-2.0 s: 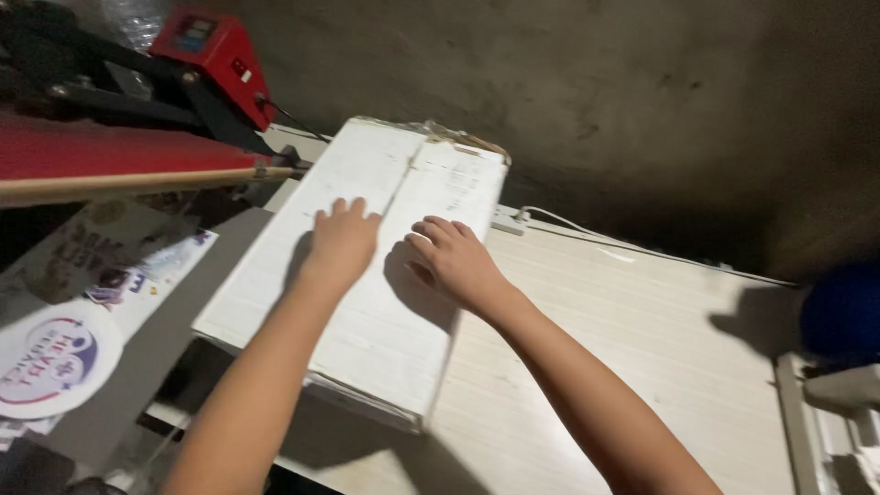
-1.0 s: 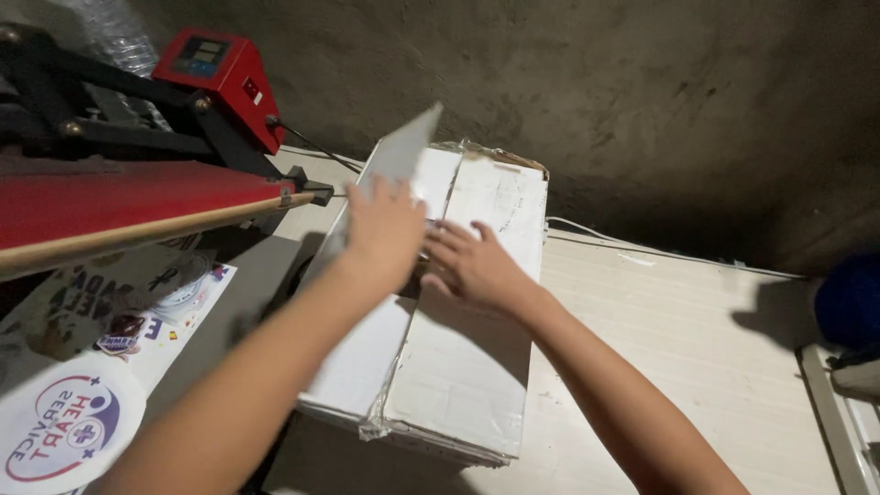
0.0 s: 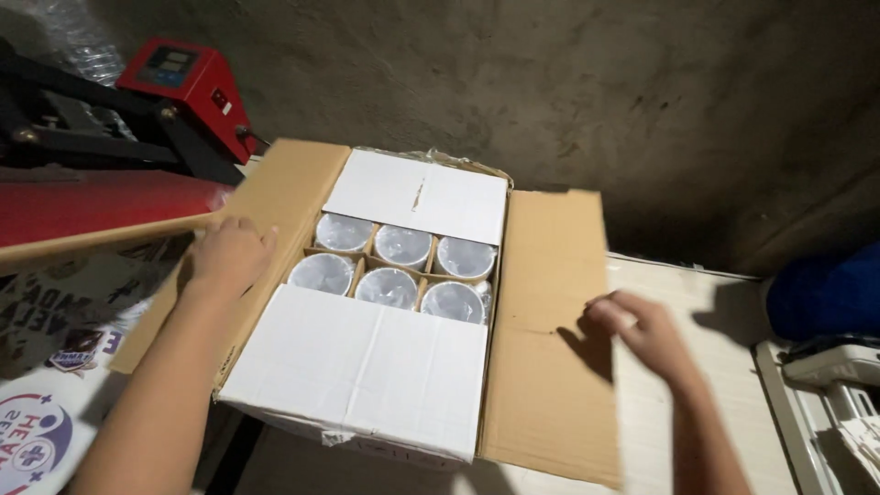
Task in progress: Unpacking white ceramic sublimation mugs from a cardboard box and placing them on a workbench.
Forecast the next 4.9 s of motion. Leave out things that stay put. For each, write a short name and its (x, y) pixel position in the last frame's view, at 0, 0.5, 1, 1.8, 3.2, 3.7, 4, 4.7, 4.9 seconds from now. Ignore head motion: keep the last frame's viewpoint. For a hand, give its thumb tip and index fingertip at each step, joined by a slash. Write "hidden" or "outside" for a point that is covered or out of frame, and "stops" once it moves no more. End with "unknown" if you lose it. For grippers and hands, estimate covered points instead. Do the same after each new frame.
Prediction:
white cardboard box: (378, 296) (379, 298) (384, 297) (387, 281) (387, 286) (389, 289) (392, 284) (403, 299) (404, 299)
left hand: (272, 229)/(245, 227) (300, 239)/(296, 257) (345, 260)/(320, 225) (407, 345)/(387, 312) (410, 350)/(392, 313) (411, 350)/(393, 313) (410, 347)/(396, 309) (412, 377)/(378, 321) outside/(283, 474)
right hand: (599, 308)/(591, 308) (497, 309)/(492, 301) (515, 262)/(543, 233) (512, 124)/(512, 121) (482, 170)/(487, 176) (483, 170)/(488, 178) (482, 188)/(485, 170) (461, 299)/(454, 272) (461, 323)/(451, 295)

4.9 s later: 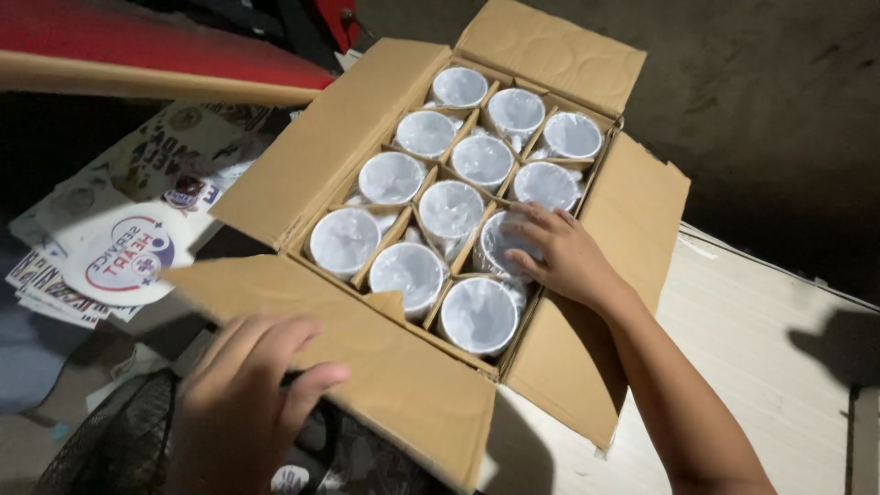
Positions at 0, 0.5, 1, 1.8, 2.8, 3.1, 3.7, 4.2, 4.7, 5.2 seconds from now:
white cardboard box: (457, 206) (453, 210) (450, 201) (440, 192) stops
white ceramic mug: (572, 135) (572, 135) (572, 135) (572, 135) (567, 124) (571, 133) (558, 129) (556, 131) (558, 160) (559, 159)
clear plastic bag: (572, 135) (572, 135) (572, 135) (572, 135) (567, 124) (571, 133) (558, 128) (553, 142) (548, 176) (560, 158)
left hand: (344, 367)/(306, 327) (376, 374)/(372, 282) (389, 345)/(398, 281) (521, 192)/(512, 170) (540, 149)/(538, 145) (535, 140)/(537, 140) (498, 97)/(552, 118) (510, 99)/(556, 118) (513, 102)/(564, 112) (510, 107)/(554, 109)
right hand: (512, 255)/(509, 225) (458, 347)/(446, 295) (451, 377)/(435, 303) (544, 181)/(546, 166) (551, 148)/(564, 140) (576, 122)/(584, 118) (609, 90)/(602, 98) (529, 212)/(531, 190) (624, 139)/(616, 132) (717, 148)/(705, 149)

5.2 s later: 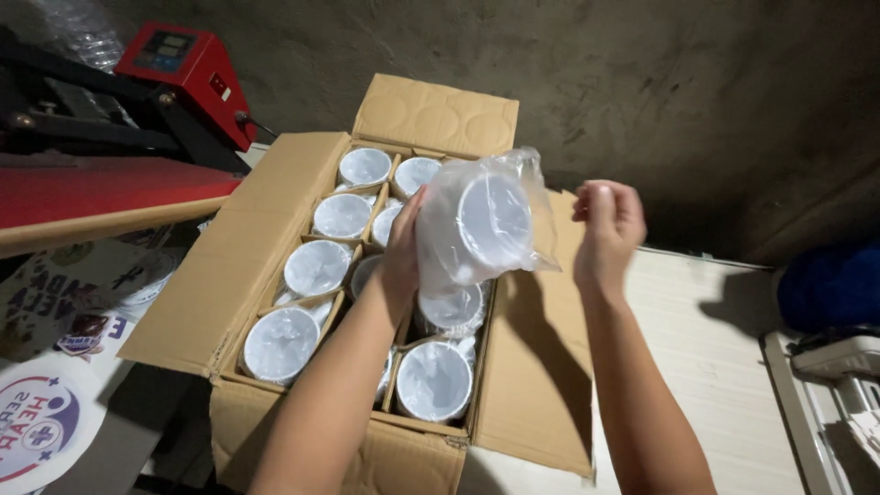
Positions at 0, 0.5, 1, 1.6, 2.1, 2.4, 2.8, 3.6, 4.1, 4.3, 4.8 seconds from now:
white ceramic mug: (477, 220) (466, 215) (497, 205) (563, 190) (602, 200) (597, 207) (555, 227) (561, 235) (655, 298) (701, 307) (691, 320)
clear plastic bag: (478, 220) (469, 211) (489, 216) (514, 219) (467, 201) (483, 191) (479, 205) (439, 197) stops
left hand: (423, 186)/(462, 179) (406, 182)/(419, 159) (435, 188)/(446, 165) (493, 275)/(478, 226) (424, 198)/(444, 178) (466, 181)/(461, 184) (476, 209)/(464, 206) (512, 210)/(538, 219) (644, 266)/(621, 252) (696, 297)/(685, 292) (689, 309)/(677, 308)
right hand: (600, 187)/(591, 189) (477, 259)/(499, 190) (517, 231)/(511, 183) (599, 198)/(567, 184) (645, 208)/(614, 187) (637, 208)/(615, 191) (585, 236)/(598, 189) (621, 256)/(612, 227) (711, 294)/(693, 310) (744, 309)/(731, 325) (723, 316)/(716, 326)

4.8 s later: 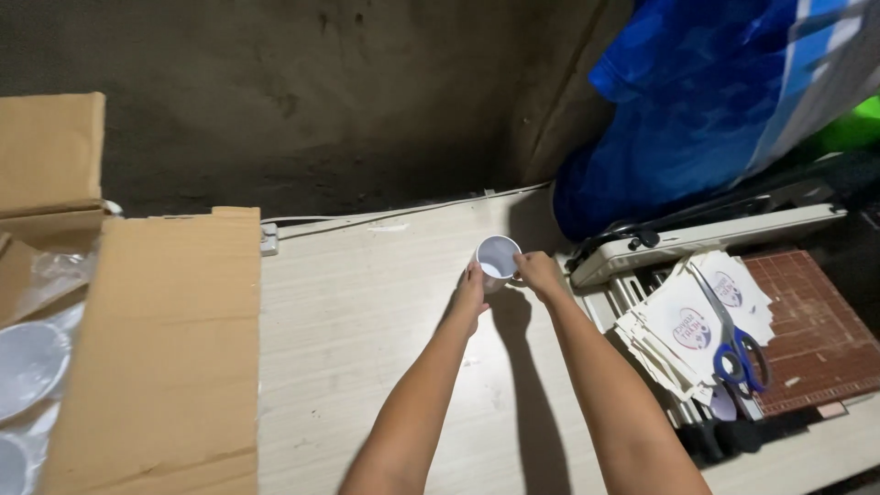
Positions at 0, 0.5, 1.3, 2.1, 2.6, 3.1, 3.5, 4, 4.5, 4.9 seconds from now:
white ceramic mug: (496, 263) (496, 258) (468, 264) stops
white ceramic mug: (23, 368) (23, 368) (23, 368) (78, 332) (95, 318) (60, 321) outside outside outside outside
clear plastic bag: (23, 368) (23, 368) (23, 368) (73, 334) (86, 322) (43, 328) outside outside outside outside
left hand: (474, 264)/(472, 262) (475, 263)/(472, 260) (250, 208)/(241, 181) outside outside outside outside outside outside outside
right hand: (515, 253)/(515, 264) (513, 245)/(515, 260) (248, 218)/(249, 201) (76, 308)/(89, 305) (86, 310)/(92, 293) (40, 298)/(46, 284) outside outside outside outside

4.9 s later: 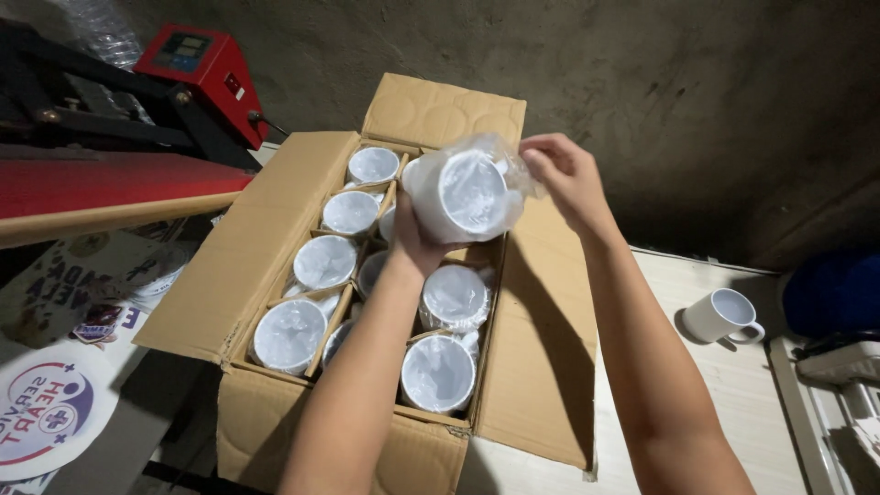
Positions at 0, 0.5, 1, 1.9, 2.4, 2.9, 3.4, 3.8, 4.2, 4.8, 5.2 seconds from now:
white ceramic mug: (457, 197) (486, 202) (510, 191) (508, 174) (514, 177) (616, 206) (741, 324) (734, 364) (731, 364) (736, 361) (718, 377)
clear plastic bag: (470, 187) (478, 198) (496, 195) (469, 225) (470, 228) (457, 239) stops
left hand: (394, 183)/(441, 175) (421, 186)/(447, 188) (460, 199)/(461, 176) (438, 229)/(430, 226) (454, 228)/(458, 224) (474, 250)/(450, 245) (624, 238)/(622, 236) (715, 348)/(708, 350) (707, 362)/(704, 343) (709, 358)/(701, 343) (749, 242)/(748, 229)
right hand: (526, 156)/(521, 147) (516, 186)/(513, 181) (539, 194)/(524, 191) (547, 180)/(537, 196) (551, 184)/(541, 200) (652, 212)/(631, 223) (765, 319)/(752, 327) (751, 359)/(748, 372) (742, 357)/(734, 366) (749, 352)/(745, 360) (724, 263)/(729, 254)

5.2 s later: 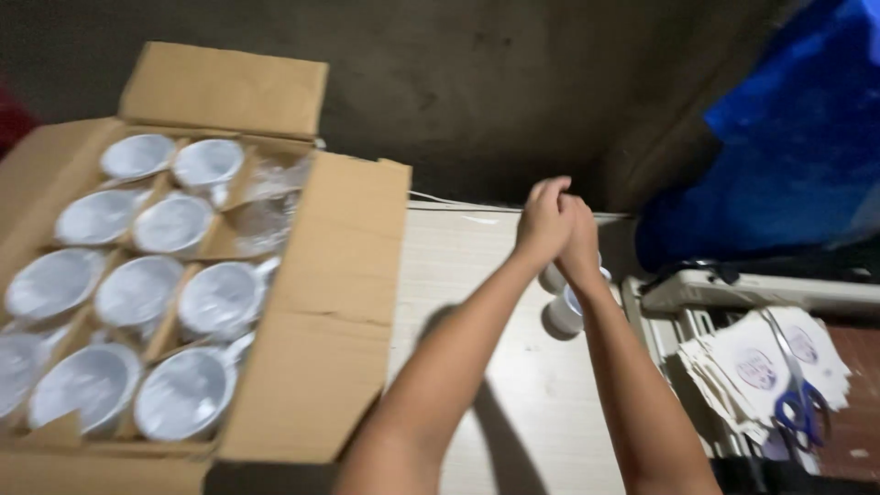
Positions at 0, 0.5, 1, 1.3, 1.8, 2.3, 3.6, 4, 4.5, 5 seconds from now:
white ceramic mug: (220, 298) (220, 298) (250, 321) (261, 318) (225, 240) (217, 247) (269, 231) (283, 220) (285, 223) (284, 237)
clear plastic bag: (220, 298) (220, 298) (250, 321) (261, 318) (225, 240) (216, 235) (220, 233) (211, 232) (271, 309) (258, 305)
left hand: (566, 194)/(567, 181) (246, 258)/(241, 263) (230, 274)/(235, 271) (227, 283)/(234, 283) (169, 226)/(205, 228) (116, 230)/(206, 217) (157, 235)/(145, 205) (177, 246)/(176, 209) (265, 332)/(267, 321) (285, 287)/(295, 275)
right hand: (548, 218)/(553, 208) (262, 277)/(252, 266) (258, 287)/(255, 269) (270, 286)/(273, 285) (246, 218)/(251, 203) (271, 173)/(265, 174) (312, 208)/(308, 203) (324, 208)/(316, 211) (319, 224)/(314, 222) (324, 226)/(325, 237)

